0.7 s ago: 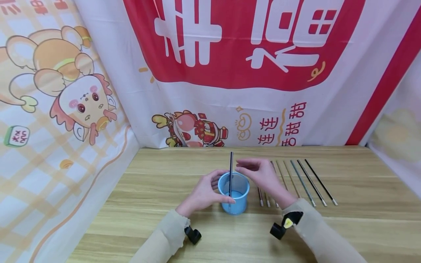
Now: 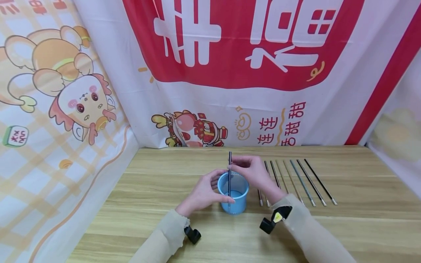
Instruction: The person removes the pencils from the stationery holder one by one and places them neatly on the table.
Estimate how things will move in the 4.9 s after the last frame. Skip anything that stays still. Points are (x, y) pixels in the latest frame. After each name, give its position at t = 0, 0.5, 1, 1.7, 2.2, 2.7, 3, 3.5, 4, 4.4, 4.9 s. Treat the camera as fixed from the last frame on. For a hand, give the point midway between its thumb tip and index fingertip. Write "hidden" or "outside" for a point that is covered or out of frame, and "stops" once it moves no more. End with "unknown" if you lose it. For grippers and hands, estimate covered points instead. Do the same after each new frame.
dark purple pencil: (230, 180) (231, 178) (236, 170) (260, 152) (285, 151) (308, 158) (324, 161) (336, 163) (332, 175) (330, 180) (330, 180)
left hand: (228, 184) (228, 184) (229, 184) (229, 184) (229, 184) (229, 183) (229, 184) (229, 184) (227, 183) (218, 178) (195, 164)
right hand: (226, 162) (227, 161) (235, 153) (265, 136) (290, 135) (313, 143) (326, 143) (331, 143) (321, 157) (317, 163) (317, 164)

